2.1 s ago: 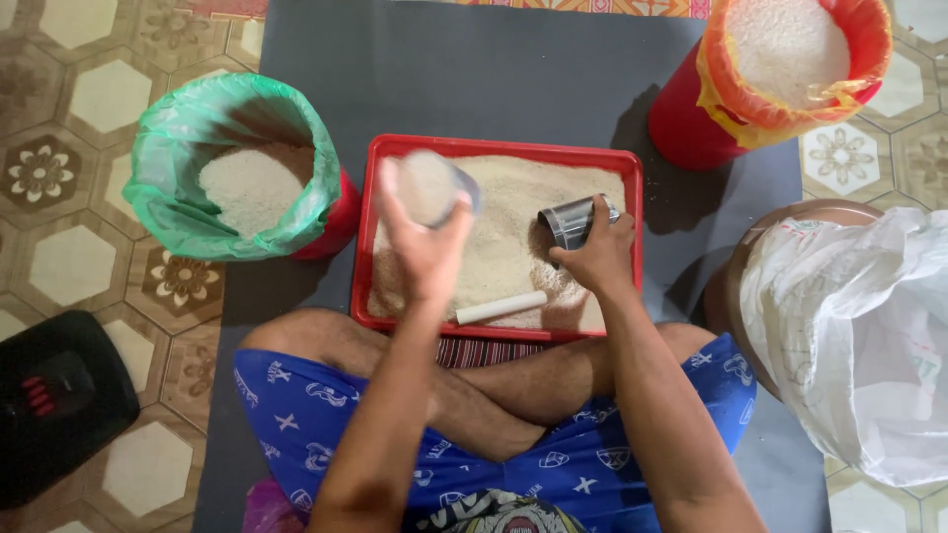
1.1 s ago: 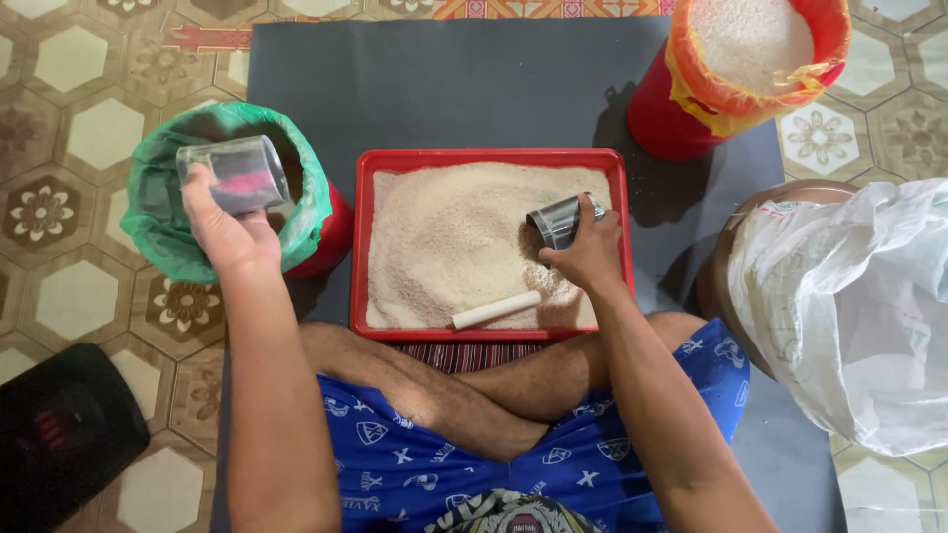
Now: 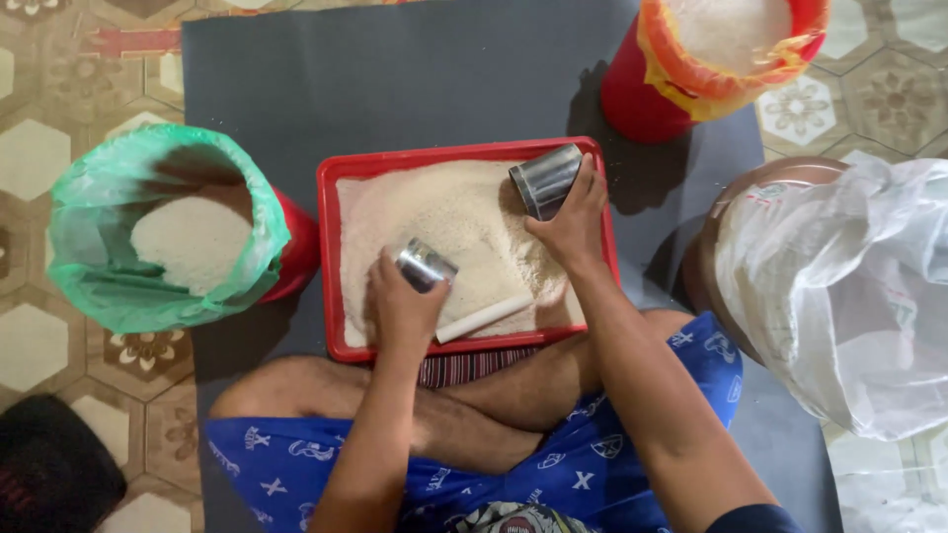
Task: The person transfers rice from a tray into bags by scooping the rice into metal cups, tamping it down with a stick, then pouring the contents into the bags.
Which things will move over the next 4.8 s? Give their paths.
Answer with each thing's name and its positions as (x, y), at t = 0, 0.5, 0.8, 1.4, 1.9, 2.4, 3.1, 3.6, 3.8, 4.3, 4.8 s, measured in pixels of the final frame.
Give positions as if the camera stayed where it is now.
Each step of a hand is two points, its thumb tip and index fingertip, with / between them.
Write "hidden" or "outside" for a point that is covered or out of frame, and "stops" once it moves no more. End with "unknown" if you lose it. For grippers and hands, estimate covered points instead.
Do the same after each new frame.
small metal cup: (425, 266) (443, 254) (409, 250) (423, 253) (435, 245) (458, 256) (466, 247) (460, 243) (458, 243) (458, 249) (457, 256)
large metal cup: (548, 179) (484, 215) (527, 201) (489, 226) (522, 204) (548, 181) (522, 197) (507, 202) (505, 201) (497, 203) (484, 209)
left hand: (445, 282)/(385, 248) (460, 268)/(411, 251) (427, 260)/(370, 255) (458, 270)/(387, 237) (465, 257)/(410, 229) (465, 283)/(472, 279) (480, 282)/(478, 272) (464, 281)/(463, 275) (466, 285)/(463, 272) (465, 282)/(463, 274) (474, 319)/(472, 313)
right hand: (530, 224)/(588, 154) (482, 260)/(510, 181) (508, 224)/(551, 178) (481, 268)/(516, 196) (511, 220)/(538, 206) (537, 206)/(569, 173) (508, 244)/(578, 168) (495, 258)/(562, 171) (492, 256)/(562, 169) (486, 260)/(551, 174) (485, 264)/(533, 179)

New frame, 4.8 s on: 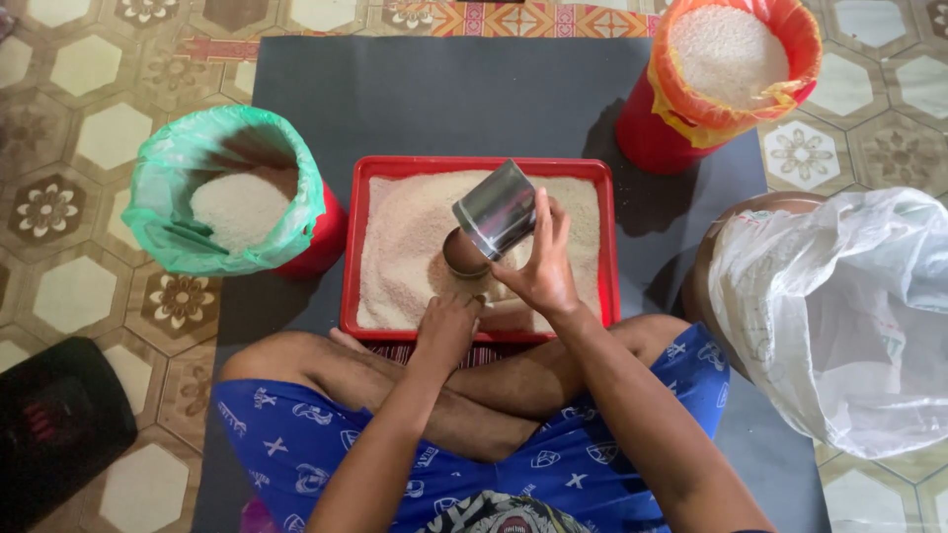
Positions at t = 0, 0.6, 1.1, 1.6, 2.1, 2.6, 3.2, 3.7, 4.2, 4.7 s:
small metal cup: (467, 255) (467, 255) (467, 255) (467, 255) (467, 255) (467, 255) (467, 255) (472, 246) (302, 163) (220, 173)
large metal cup: (496, 210) (510, 200) (568, 214) (571, 230) (564, 249) stops
white stick: (496, 306) (470, 291) (457, 266) (437, 232) (481, 257) (467, 245) (482, 313) (477, 321) stops
left hand: (477, 321)/(475, 315) (449, 304)/(457, 286) (453, 293)/(445, 270) (440, 258)/(430, 236) (471, 283)/(474, 255) (456, 271)/(460, 247) (473, 306)/(463, 290) (499, 261)/(456, 217) (311, 129)/(225, 135) (149, 164)/(183, 158)
right hand: (492, 263)/(542, 186) (503, 250)/(548, 188) (545, 249)/(601, 189) (549, 270)/(599, 199) (541, 273)/(590, 217) (536, 272)/(586, 218) stops

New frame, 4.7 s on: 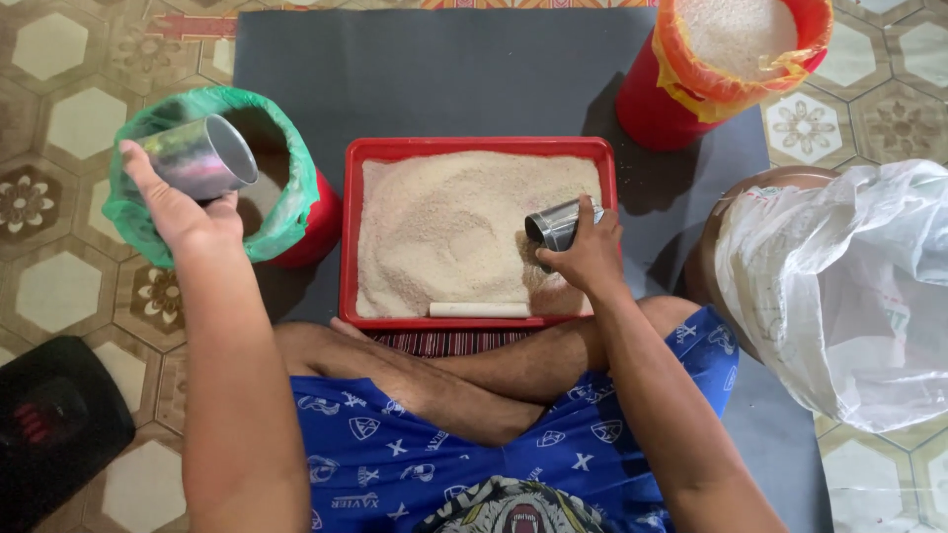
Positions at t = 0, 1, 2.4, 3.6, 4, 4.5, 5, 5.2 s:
small metal cup: (200, 158) (409, 253) (439, 243) (458, 212) (517, 217) (517, 229) stops
large metal cup: (563, 227) (565, 230) (532, 224) (544, 195) (596, 176) (585, 181) (577, 189) (576, 184)
white stick: (480, 309) (480, 309) (480, 309) (480, 309) (480, 309) (503, 315) (495, 317) (498, 305)
left hand: (121, 151)/(158, 141) (394, 223)/(359, 233) (465, 243)/(414, 251) (446, 226)/(434, 214) (527, 246)/(527, 243) (485, 331)/(480, 311) (473, 327)/(480, 309) (474, 315)/(483, 295)
right hand: (540, 254)/(584, 195) (535, 256)/(587, 201) (530, 240)/(570, 204) (564, 202)/(571, 192) (596, 199)/(647, 174) (561, 212)/(629, 164) (552, 230)/(615, 171) (548, 231)/(611, 170)

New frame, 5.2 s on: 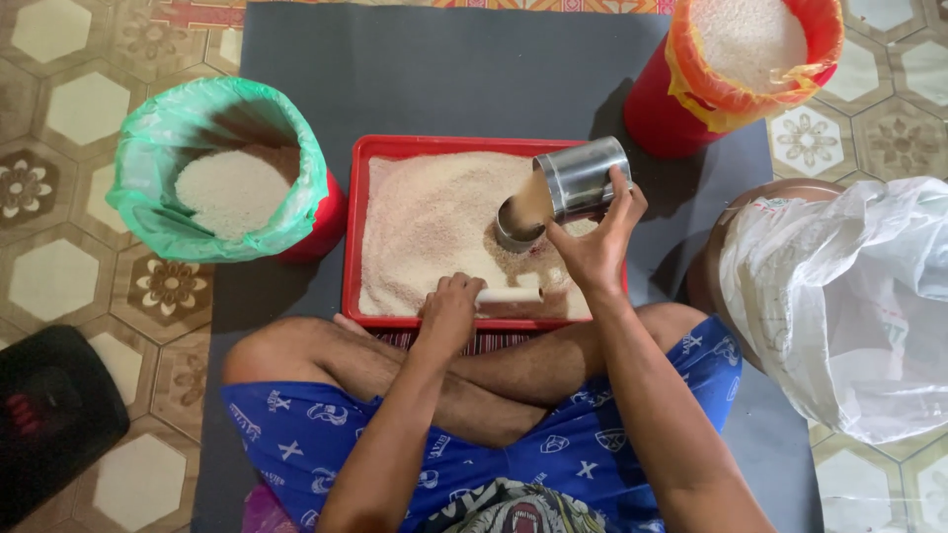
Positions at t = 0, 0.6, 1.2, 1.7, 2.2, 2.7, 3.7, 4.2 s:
small metal cup: (518, 225) (518, 225) (518, 225) (518, 225) (518, 225) (518, 225) (522, 217) (352, 137)
large metal cup: (581, 178) (562, 176) (621, 164) (628, 160) (631, 162) (623, 163) (598, 173) (596, 174)
white stick: (498, 296) (461, 242) (481, 196) (508, 217) (524, 187) (496, 300) (491, 306) (491, 306)
left hand: (473, 307)/(482, 287) (460, 275)/(450, 254) (480, 225)/(470, 214) (484, 237)/(490, 217) (492, 201)/(501, 183) (468, 306)/(481, 293) (539, 246)/(504, 195) (359, 138)/(277, 101)
right hand: (550, 224)/(616, 164) (541, 225)/(583, 167) (578, 206)/(657, 156) (586, 196)/(674, 151) (588, 195)/(675, 151) (581, 195)/(668, 152) (565, 207)/(638, 157) (562, 205)/(638, 156)

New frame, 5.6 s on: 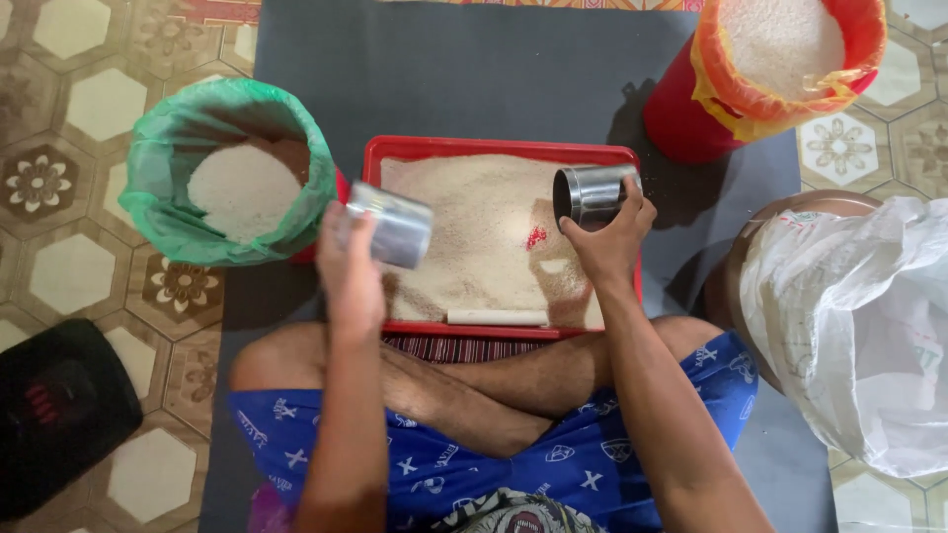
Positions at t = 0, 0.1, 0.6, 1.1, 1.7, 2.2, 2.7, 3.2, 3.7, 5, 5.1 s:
small metal cup: (388, 227) (418, 248) (447, 264) (463, 241) (441, 257) (464, 196) (536, 210) stops
large metal cup: (595, 195) (594, 196) (552, 189) (524, 218) (522, 229) (548, 210) (644, 171) (609, 167) (581, 163) (649, 198) (651, 201)
white stick: (496, 317) (496, 317) (496, 317) (496, 317) (496, 317) (496, 317) (496, 317) (516, 315) (493, 259) (550, 224) (549, 250)
left hand: (377, 202)/(344, 196) (409, 227)/(376, 228) (474, 293)/(415, 246) (473, 248)/(435, 240) (472, 270)/(404, 242) (506, 207)/(423, 180) (537, 240)/(549, 219) (509, 327)/(502, 307) (478, 282)/(480, 259) (520, 252)/(528, 226) (506, 271)/(527, 246)
right hand: (561, 222)/(627, 174) (558, 226)/(622, 176) (526, 228)/(567, 171) (516, 232)/(554, 191) (501, 271)/(535, 215) (558, 211)/(585, 203) (638, 195)/(705, 157) (586, 209)/(638, 133) (569, 221)/(593, 144) (606, 228)/(687, 181) (607, 228)/(690, 183)

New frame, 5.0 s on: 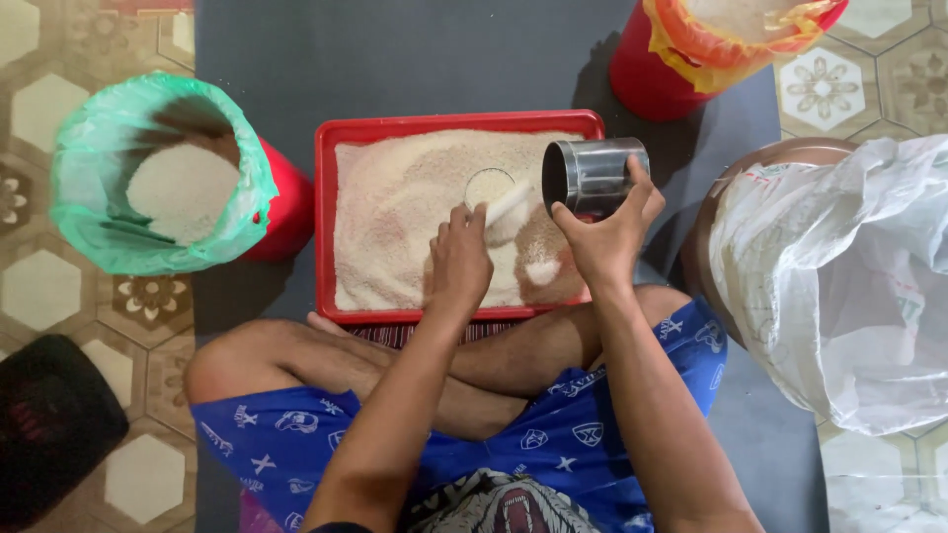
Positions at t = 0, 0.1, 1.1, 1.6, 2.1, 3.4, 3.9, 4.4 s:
small metal cup: (492, 197) (492, 197) (492, 197) (425, 172) (172, 128) (393, 241) (411, 251) (438, 236)
large metal cup: (595, 175) (597, 177) (575, 184) (567, 192) (560, 196) (562, 210) (529, 215) (501, 221)
white stick: (501, 207) (500, 234) (461, 288) stops
left hand: (475, 237)/(483, 209) (462, 258)/(482, 230) (513, 226)/(464, 177) (463, 182)/(391, 143) (119, 118)/(101, 116) (383, 221)/(353, 232) (439, 274)/(374, 228) (447, 240)/(407, 234)
right hand: (554, 208)/(632, 154) (555, 208)/(635, 155) (540, 218)/(605, 163) (537, 221)/(598, 164) (535, 228)/(587, 168) (527, 239)/(583, 184) (498, 252)/(543, 200) (482, 241)/(528, 200)

